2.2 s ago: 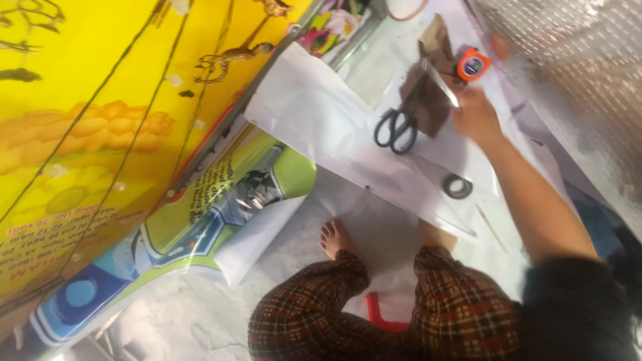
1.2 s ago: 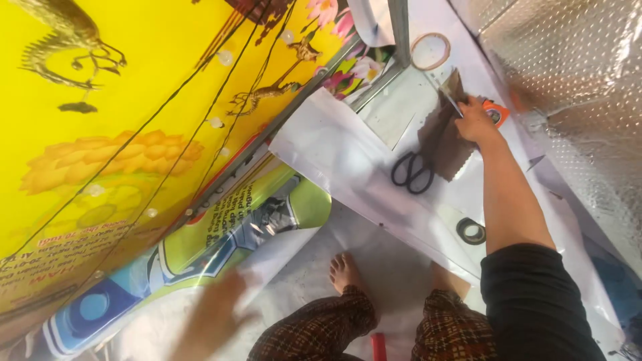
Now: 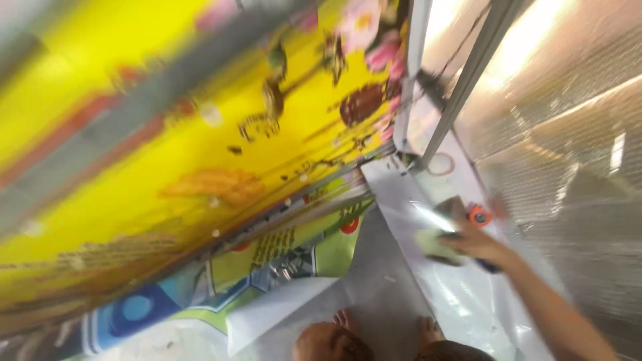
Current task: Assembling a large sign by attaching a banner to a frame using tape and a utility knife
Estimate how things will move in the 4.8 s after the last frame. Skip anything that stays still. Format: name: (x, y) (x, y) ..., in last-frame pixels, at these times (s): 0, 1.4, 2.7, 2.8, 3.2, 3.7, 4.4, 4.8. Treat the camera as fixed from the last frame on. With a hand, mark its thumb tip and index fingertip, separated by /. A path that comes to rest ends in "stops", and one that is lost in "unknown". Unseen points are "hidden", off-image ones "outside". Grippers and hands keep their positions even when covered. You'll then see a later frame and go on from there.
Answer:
blue-handled screwdriver: (469, 253) outside outside outside outside outside (249, 1) outside
dark flat utility knife: (441, 251) (34, 216) (92, 137) (94, 141) (67, 123) (77, 123) (86, 133) (87, 135)
left hand: (344, 321)/(340, 319) (59, 169)/(62, 204) (112, 132)/(83, 123) (111, 128)/(86, 120) (60, 94)/(79, 115) (70, 96)/(85, 115) (91, 109)/(88, 121) (101, 119)/(80, 118)
right hand: (447, 240)/(440, 226) outside outside/(246, 18) outside/(249, 14) outside outside outside/(235, 28) outside/(230, 7)

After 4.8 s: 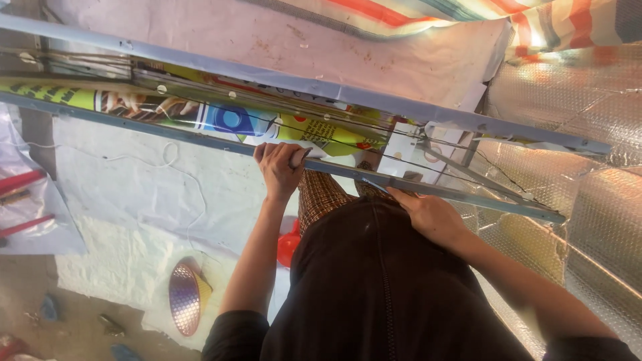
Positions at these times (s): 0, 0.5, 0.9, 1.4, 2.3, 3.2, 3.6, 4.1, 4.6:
blue-handled screwdriver: (399, 199) (398, 196) (397, 196) (417, 200) (394, 192) (413, 193) (398, 188) (413, 190) (419, 195)
dark flat utility knife: (298, 158) (301, 159) (301, 158) (300, 159) (301, 158) (350, 172) (355, 162) (348, 163) (348, 164)
left hand: (306, 153)/(303, 154) (310, 149)/(303, 156) (310, 147)/(304, 155) (308, 149)/(303, 155) (308, 147)/(303, 152) (359, 171)/(358, 164) (356, 163)/(356, 160) (353, 165)/(351, 162) (358, 168)/(352, 163)
right hand: (406, 204)/(389, 187) (401, 207)/(385, 191) (400, 205)/(384, 189) (412, 199)/(386, 179) (400, 199)/(383, 183) (408, 193)/(390, 178) (404, 193)/(383, 178) (408, 192)/(383, 175) (417, 197)/(391, 177)

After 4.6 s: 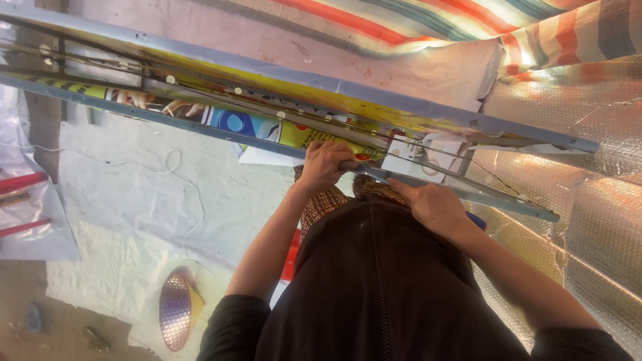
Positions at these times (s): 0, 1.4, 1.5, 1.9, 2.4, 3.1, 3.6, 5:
blue-handled screwdriver: (416, 196) (411, 194) (410, 195) (415, 196) (425, 194) (428, 201) (404, 202) hidden
dark flat utility knife: (348, 165) (349, 165) (347, 167) (320, 176) (362, 162) (339, 166) (331, 175) (352, 191)
left hand: (358, 169)/(352, 165) (355, 171)/(352, 165) (356, 172)/(352, 166) (331, 174)/(331, 176) (368, 172)/(357, 180) (357, 176)/(352, 185) (351, 185)/(348, 189) (349, 182)/(354, 162)
right hand: (415, 197)/(389, 177) (409, 197)/(384, 176) (410, 196)/(385, 177) (413, 197)/(389, 177) (422, 195)/(395, 177) (420, 201)/(393, 182) (393, 200)/(381, 196) (482, 145)/(470, 146)

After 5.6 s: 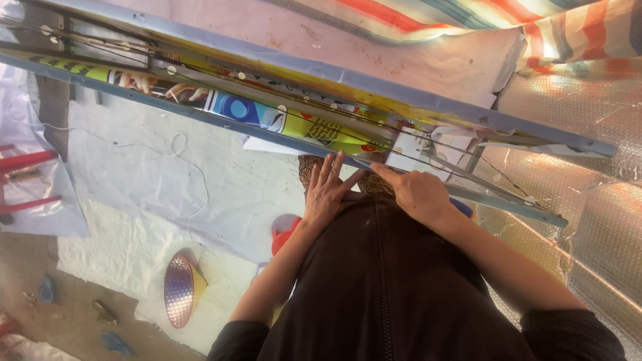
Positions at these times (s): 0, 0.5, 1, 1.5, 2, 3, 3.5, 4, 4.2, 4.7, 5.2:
blue-handled screwdriver: (409, 185) (416, 192) (427, 196) (425, 189) (407, 182) (427, 188) (407, 200) (417, 210) (420, 212) (424, 225) (478, 213)
dark flat utility knife: (350, 182) (349, 197) (350, 197) (269, 166) (280, 158) (280, 154) (325, 163) (318, 161) (319, 159) (323, 159) (350, 135)
left hand: (359, 198)/(361, 172) (360, 199)/(361, 171) (359, 201)/(360, 174) (272, 165)/(257, 137) (279, 162)/(266, 128) (280, 159)/(272, 125) (316, 159)/(334, 135) (321, 157)/(333, 132) (318, 155)/(334, 131) (314, 153)/(337, 129) (356, 133)/(351, 107)
right hand: (402, 181)/(377, 159) (413, 195)/(383, 168) (424, 198)/(394, 172) (417, 190)/(387, 167) (400, 182)/(370, 160) (414, 184)/(388, 160) (401, 193)/(389, 162) (412, 201)/(406, 173) (419, 206)/(415, 177) (416, 212)/(410, 182) (468, 204)/(451, 179)

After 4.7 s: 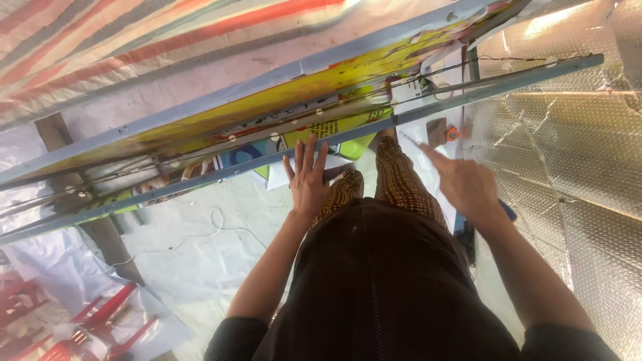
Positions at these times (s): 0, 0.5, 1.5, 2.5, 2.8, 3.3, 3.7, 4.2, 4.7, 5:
blue-handled screwdriver: (457, 176) (503, 136) (485, 115) (488, 111) (498, 109) (486, 112) (490, 112) (486, 112) (481, 112) (478, 111)
dark flat utility knife: (335, 172) (345, 138) (339, 140) (337, 139) (336, 137) (335, 139) (334, 139) stops
left hand: (325, 171)/(330, 142) (350, 134)/(331, 116) (347, 136)/(325, 121) (345, 137)/(323, 121) (344, 136)/(323, 121) (344, 138)/(322, 122) stops
right hand: (443, 170)/(421, 147) (487, 134)/(457, 121) (476, 122)/(438, 121) (474, 115)/(436, 112) (481, 116)/(442, 116) (473, 118)/(436, 116) (478, 120)/(440, 119) (472, 118)/(434, 117) (465, 117)/(428, 115) (462, 116)/(427, 115)

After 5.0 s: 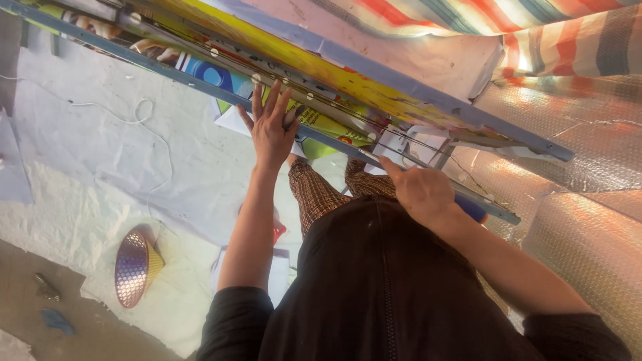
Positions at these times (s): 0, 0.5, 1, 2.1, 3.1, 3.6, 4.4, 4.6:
blue-handled screwdriver: (421, 185) (427, 187) (417, 182) (422, 185) (350, 154) (309, 100) (269, 138) (267, 138)
dark flat utility knife: (290, 117) (290, 117) (292, 119) (288, 116) (344, 142) (308, 117) (260, 142) (258, 146)
left hand: (301, 120)/(290, 91) (299, 121)/(289, 91) (300, 121)/(290, 91) (298, 118)/(287, 91) (367, 129)/(362, 136) (318, 103)/(337, 121) (274, 139)/(289, 158) (276, 128)/(289, 164)
right hand: (408, 180)/(384, 158) (414, 182)/(388, 159) (404, 177)/(382, 158) (408, 182)/(384, 157) (332, 167)/(364, 136) (333, 131)/(336, 124) (437, 163)/(437, 165) (368, 147)/(382, 145)

